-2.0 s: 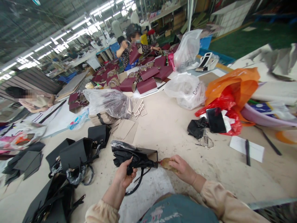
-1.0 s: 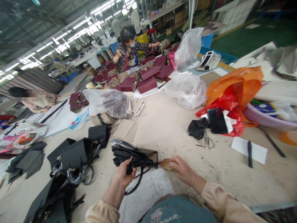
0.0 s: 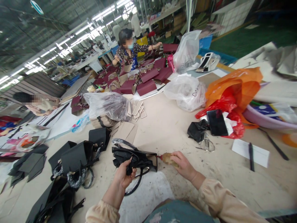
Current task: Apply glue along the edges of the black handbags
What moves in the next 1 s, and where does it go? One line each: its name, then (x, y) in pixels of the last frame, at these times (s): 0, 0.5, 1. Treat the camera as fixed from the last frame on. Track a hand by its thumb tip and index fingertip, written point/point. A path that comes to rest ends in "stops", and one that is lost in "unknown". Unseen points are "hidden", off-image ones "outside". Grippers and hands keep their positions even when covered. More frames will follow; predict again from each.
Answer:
amber glue bottle with red nozzle: (169, 159) (169, 168) (168, 159)
right hand: (172, 163)/(169, 161) (170, 172)/(170, 170) (170, 163)/(169, 161)

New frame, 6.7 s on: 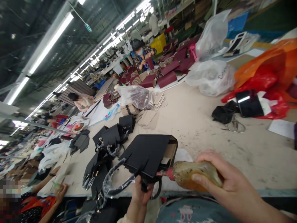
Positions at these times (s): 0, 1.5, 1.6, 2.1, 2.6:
black handbag with looped handles: (148, 159) (157, 188) (156, 190) (159, 198) (161, 198)
amber glue bottle with red nozzle: (193, 175) (207, 211) (210, 216) outside outside
left hand: (145, 172)/(146, 174) (146, 191)/(145, 199) (146, 194)/(144, 203) (149, 201)/(147, 212) (149, 199)/(149, 211)
right hand: (196, 173)/(197, 169) (209, 207)/(210, 199) (214, 214)/(214, 206) outside/(223, 218) outside

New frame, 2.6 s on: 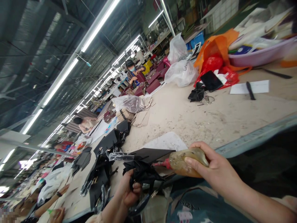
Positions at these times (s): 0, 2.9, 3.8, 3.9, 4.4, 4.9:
black handbag with looped handles: (147, 166) (164, 132) (170, 129) stops
amber glue bottle with red nozzle: (187, 162) (202, 136) (200, 132) (200, 132) (200, 130) (202, 132)
left hand: (136, 169)/(134, 175) (156, 126)/(156, 128) (160, 123)/(159, 123) stops
right hand: (187, 157)/(190, 152) (213, 142)/(208, 139) (210, 138)/(202, 140) stops

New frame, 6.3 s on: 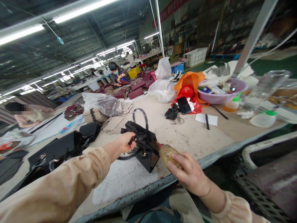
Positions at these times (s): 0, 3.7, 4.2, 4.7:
amber glue bottle with red nozzle: (170, 158) (175, 162) (176, 160) (176, 157)
right hand: (176, 166)/(170, 165) (180, 168)/(175, 164) (182, 167)/(177, 165) (182, 164)/(177, 161)

